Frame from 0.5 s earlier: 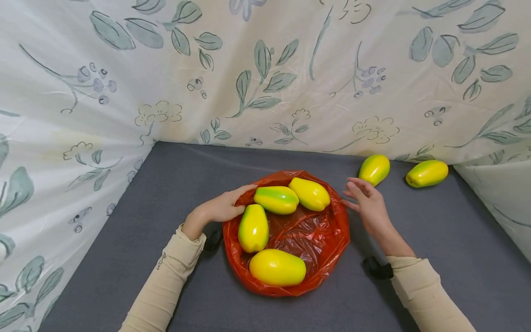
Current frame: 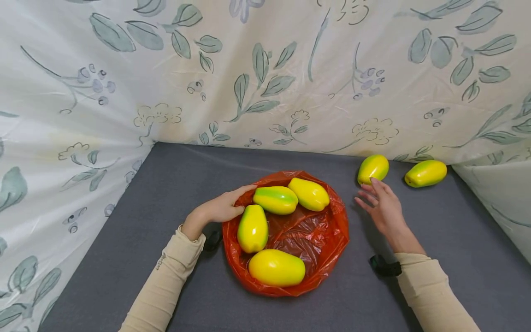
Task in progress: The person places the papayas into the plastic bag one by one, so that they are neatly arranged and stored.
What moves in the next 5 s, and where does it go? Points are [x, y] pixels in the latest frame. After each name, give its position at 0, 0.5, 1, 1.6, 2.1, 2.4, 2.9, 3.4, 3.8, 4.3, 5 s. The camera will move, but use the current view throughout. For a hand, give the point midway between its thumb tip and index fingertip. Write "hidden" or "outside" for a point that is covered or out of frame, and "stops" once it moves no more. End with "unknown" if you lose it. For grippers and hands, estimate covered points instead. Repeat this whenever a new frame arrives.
yellow-green papaya: [373, 171] [373, 171] [373, 171] [373, 171] [373, 171] [373, 171] [373, 169] [372, 168] [371, 169] [366, 169] [353, 168]
right hand: [374, 179] [390, 177] [399, 174] [401, 170] [399, 164] [395, 161] [391, 161] [388, 161] [386, 162] [381, 162] [367, 159]

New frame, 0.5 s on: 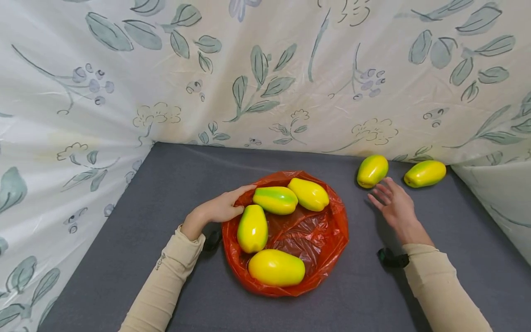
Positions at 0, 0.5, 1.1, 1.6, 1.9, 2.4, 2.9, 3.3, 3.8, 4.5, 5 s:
yellow-green papaya: [373, 171] [373, 171] [373, 171] [373, 171] [373, 171] [373, 169] [372, 169] [371, 170] [365, 169] [353, 168] [348, 168]
right hand: [389, 177] [399, 175] [400, 170] [399, 165] [394, 161] [390, 161] [387, 161] [386, 162] [380, 162] [366, 159] [362, 160]

